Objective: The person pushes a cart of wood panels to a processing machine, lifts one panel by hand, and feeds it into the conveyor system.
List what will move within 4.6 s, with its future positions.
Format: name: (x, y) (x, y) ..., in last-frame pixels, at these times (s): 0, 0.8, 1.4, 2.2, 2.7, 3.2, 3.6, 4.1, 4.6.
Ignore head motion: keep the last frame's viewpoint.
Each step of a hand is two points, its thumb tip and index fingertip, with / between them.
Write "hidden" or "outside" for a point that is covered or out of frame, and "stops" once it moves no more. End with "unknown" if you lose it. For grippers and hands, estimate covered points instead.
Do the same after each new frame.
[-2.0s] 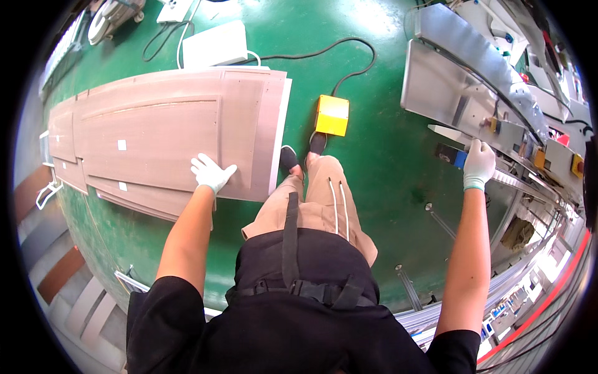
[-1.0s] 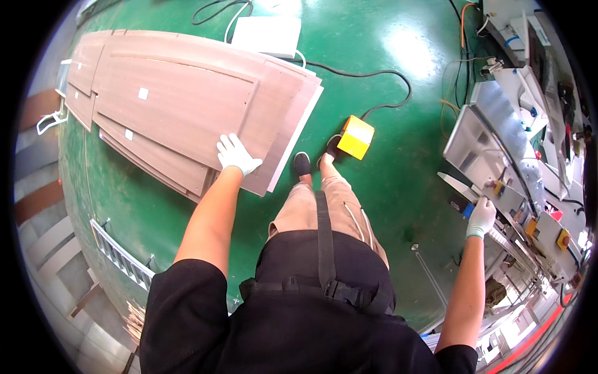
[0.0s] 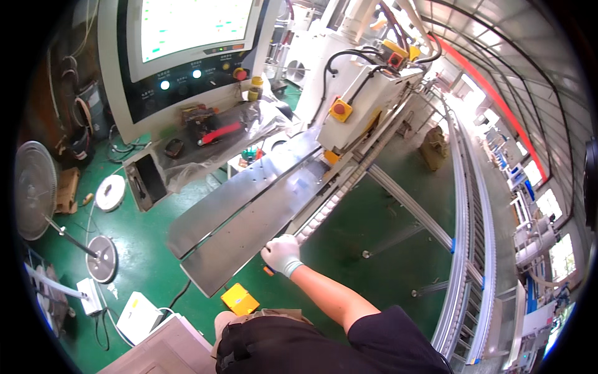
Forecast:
brown wood panel with white label: (149, 367) (149, 367) (149, 367) (149, 367) (149, 367) (149, 367) (149, 367) outside outside
long brown wood panel with white label: (173, 348) (173, 348) (173, 348) (173, 348) (173, 348) (173, 348) (173, 348) (173, 348) outside
left hand: (201, 364)/(182, 373) outside (189, 362)/(167, 353) (175, 353)/(154, 346) outside outside outside unknown
right hand: (265, 248)/(273, 251) (270, 234)/(279, 235) (275, 230)/(283, 232) (278, 231)/(284, 233) (280, 230)/(285, 233) (276, 232)/(283, 234) (268, 238)/(273, 237) (162, 355)/(165, 351) outside

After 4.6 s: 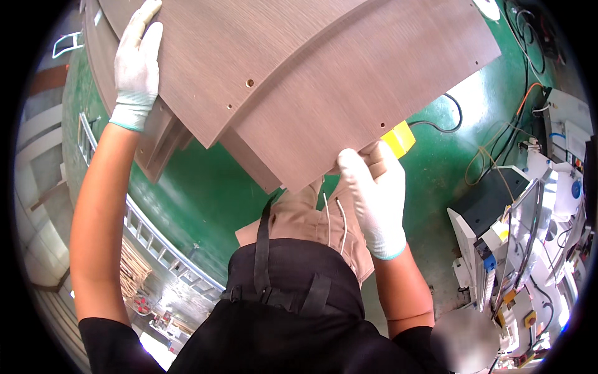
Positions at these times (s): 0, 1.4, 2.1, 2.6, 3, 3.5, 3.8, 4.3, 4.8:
brown wood panel with white label: (220, 33) (128, 31) hidden hidden outside (387, 32) (393, 81) (391, 90) (343, 38)
long brown wood panel with white label: (364, 84) outside stops
left hand: (150, 28)/(157, 5) (210, 181)/(187, 162) unknown
right hand: (342, 152)/(347, 165) (397, 175)/(434, 137) (303, 350)/(292, 287) (544, 323)/(570, 235) (473, 165)/(465, 148) (505, 136)/(491, 121) (337, 227)/(339, 196) (467, 169)/(457, 159) (504, 131)/(496, 108)

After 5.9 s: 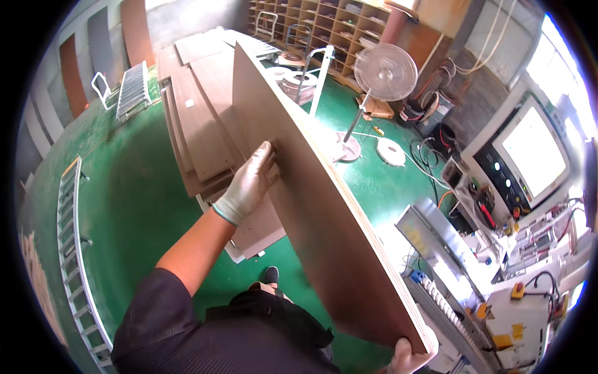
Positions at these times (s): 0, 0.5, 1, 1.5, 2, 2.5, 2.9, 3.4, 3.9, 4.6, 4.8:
brown wood panel with white label: (304, 196) (291, 272) (284, 257) (294, 258) (349, 317) (378, 356) (384, 351) (391, 345) (397, 344) (419, 368) outside
left hand: (259, 144)/(273, 143) (235, 201)/(251, 197) (250, 263)/(257, 265) (246, 268)/(256, 268) (297, 284)/(308, 290) (374, 321)/(373, 327) (394, 305)/(383, 298) (435, 262)/(440, 254) (428, 272)/(436, 253) (453, 300)/(457, 284) (459, 305)/(464, 290)
right hand: (400, 337)/(408, 322) outside (365, 367)/(368, 355) (381, 360)/(375, 357) outside outside outside outside outside outside outside

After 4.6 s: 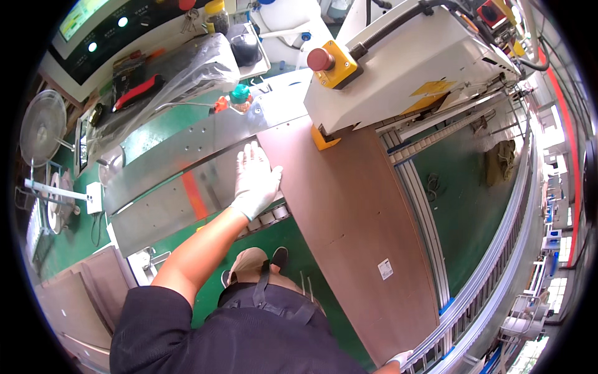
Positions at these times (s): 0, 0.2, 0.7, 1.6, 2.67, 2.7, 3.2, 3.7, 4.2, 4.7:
brown wood panel with white label: (360, 238) (376, 234) (507, 171) stops
long brown wood panel with white label: (70, 309) (70, 309) (72, 310) (76, 313) (98, 340) (99, 341) (156, 365) outside outside outside
left hand: (277, 169)/(256, 148) (294, 159)/(278, 136) (274, 196)/(270, 176) (119, 341)/(121, 330) (131, 353)/(132, 342) (128, 353)/(129, 342) (143, 353)/(145, 344) (207, 351)/(221, 343) (257, 340)/(266, 333) (188, 233)/(174, 208)
right hand: (413, 349)/(405, 355) (418, 339)/(411, 346) (411, 322)/(400, 320) (268, 288)/(273, 286) (194, 317)/(197, 300) (205, 317)/(206, 300) (397, 320)/(384, 310) outside outside outside

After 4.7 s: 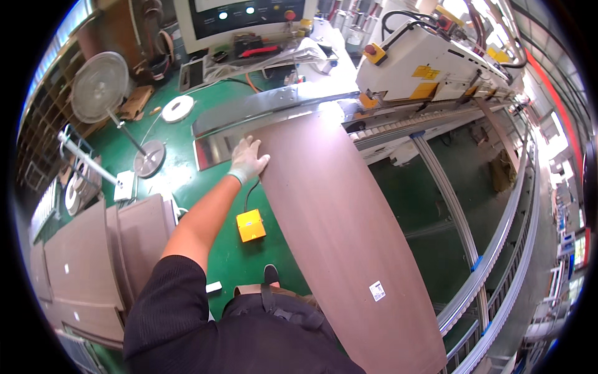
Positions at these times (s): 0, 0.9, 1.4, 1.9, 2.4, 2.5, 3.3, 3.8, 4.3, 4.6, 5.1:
long brown wood panel with white label: (350, 252) (350, 162) (368, 154) (401, 159) (433, 196) (439, 188) (475, 141) stops
left hand: (267, 158)/(256, 142) (274, 138)/(272, 122) (298, 135)/(295, 118) (338, 119)/(328, 104) (338, 117)/(326, 102) (336, 116)/(325, 102) (244, 32)/(239, 26) (230, 36)/(226, 26) (229, 36)/(226, 27) (236, 73)/(237, 56) (242, 140)/(238, 120)
right hand: outside (394, 363)/(392, 371) (413, 355)/(407, 360) (438, 326)/(431, 328) (459, 289)/(455, 286) (463, 271)/(457, 268) (367, 161)/(359, 168) (370, 180)/(362, 181) (359, 186)/(351, 187) (353, 173)/(347, 175) (325, 147)/(329, 143)

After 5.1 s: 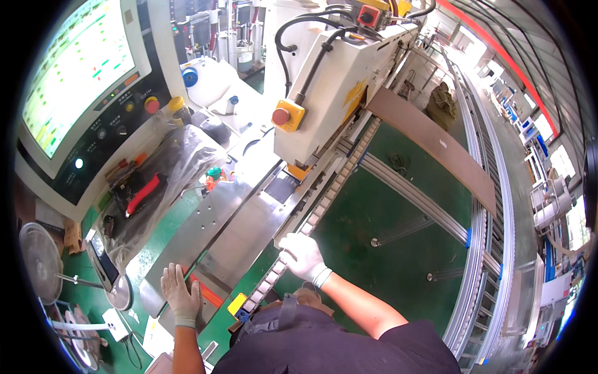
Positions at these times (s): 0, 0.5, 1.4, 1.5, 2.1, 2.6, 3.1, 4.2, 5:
right hand: (284, 255)/(284, 246) (280, 257)/(279, 247) (281, 258)/(281, 244) (281, 258)/(281, 243) (281, 258)/(280, 244) (282, 256)/(282, 244) (283, 257)/(282, 244) (280, 257)/(279, 244) (256, 189)/(251, 188)

